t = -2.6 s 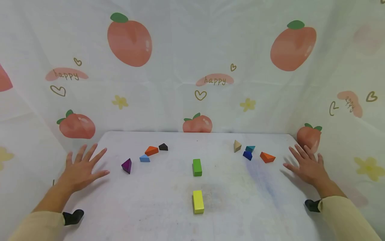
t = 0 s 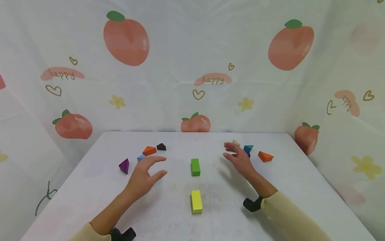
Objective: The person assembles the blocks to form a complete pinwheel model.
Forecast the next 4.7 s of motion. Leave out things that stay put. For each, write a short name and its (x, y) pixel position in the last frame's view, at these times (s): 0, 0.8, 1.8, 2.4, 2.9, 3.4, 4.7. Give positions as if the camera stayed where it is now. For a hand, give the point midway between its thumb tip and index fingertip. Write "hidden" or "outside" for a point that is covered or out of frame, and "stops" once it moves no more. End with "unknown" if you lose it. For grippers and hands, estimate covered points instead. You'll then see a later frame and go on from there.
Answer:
yellow rectangular block: (197, 202) (197, 202) (197, 201) (195, 196) (193, 182) (195, 180) (196, 185)
left hand: (163, 166) (186, 183) (195, 201) (192, 198) (191, 184) (191, 181) (192, 187)
right hand: (222, 149) (202, 157) (195, 167) (196, 165) (197, 160) (197, 162) (195, 168)

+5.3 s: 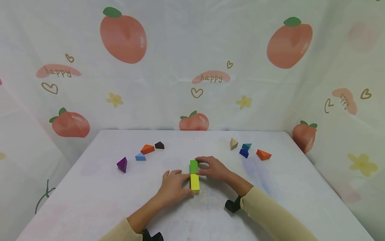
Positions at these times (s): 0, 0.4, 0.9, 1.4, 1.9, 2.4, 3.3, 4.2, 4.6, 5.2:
dark blue triangular block: (244, 153) (244, 153) (244, 153) (244, 153) (244, 153) (244, 153) hidden (244, 153) (244, 151) (237, 142)
left hand: (191, 186) (192, 182) (195, 177) stops
right hand: (193, 167) (193, 167) (194, 167) (193, 167) (193, 167) (196, 164) (224, 145) (241, 150) (243, 152) (235, 143)

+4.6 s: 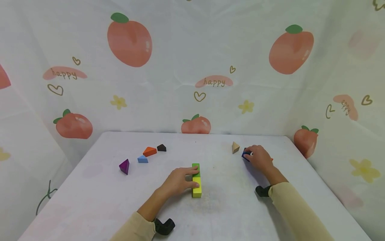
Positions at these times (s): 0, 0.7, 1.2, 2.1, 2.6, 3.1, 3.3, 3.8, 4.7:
dark blue triangular block: (246, 154) (239, 146) (228, 141) (207, 152) (201, 158) (201, 159) (200, 159) (199, 159) (196, 160)
right hand: (244, 155) (237, 146) (225, 142) (203, 152) (197, 158) (200, 157) (200, 157) (197, 156) (195, 161)

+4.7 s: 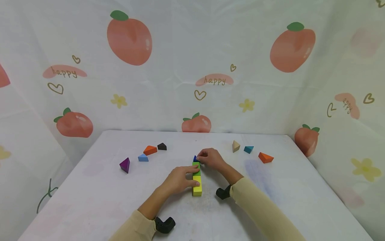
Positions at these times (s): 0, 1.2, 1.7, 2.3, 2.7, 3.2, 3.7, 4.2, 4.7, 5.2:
natural wood triangular block: (236, 146) (236, 146) (236, 146) (236, 146) (236, 146) (236, 146) (233, 150) (229, 147) (219, 145) (209, 147)
right hand: (195, 160) (196, 159) (206, 148) (225, 141) (231, 144) (233, 148) (234, 149) (230, 148) (220, 146) (209, 149)

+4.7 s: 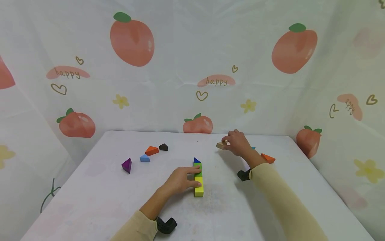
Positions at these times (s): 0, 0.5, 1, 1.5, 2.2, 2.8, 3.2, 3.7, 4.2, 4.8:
natural wood triangular block: (221, 145) (210, 148) (204, 153) (201, 156) (202, 156) stops
right hand: (221, 147) (210, 150) (204, 156) (201, 158) (202, 156) (200, 156) (199, 158) (199, 159) (199, 159) (204, 154)

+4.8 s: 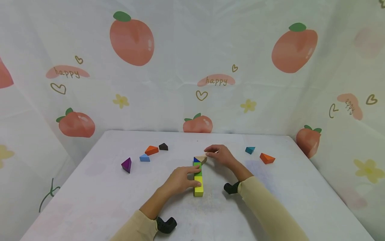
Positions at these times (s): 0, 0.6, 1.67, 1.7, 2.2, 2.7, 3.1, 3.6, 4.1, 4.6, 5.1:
teal triangular block: (250, 150) (250, 150) (250, 150) (250, 149) (250, 150) (241, 146) (232, 147) (222, 147) (212, 148) (207, 149) (205, 151)
right hand: (204, 153) (226, 143) (248, 149) (248, 149) (248, 150) (239, 148) (229, 148) (218, 149) (208, 150) (203, 150) (205, 149)

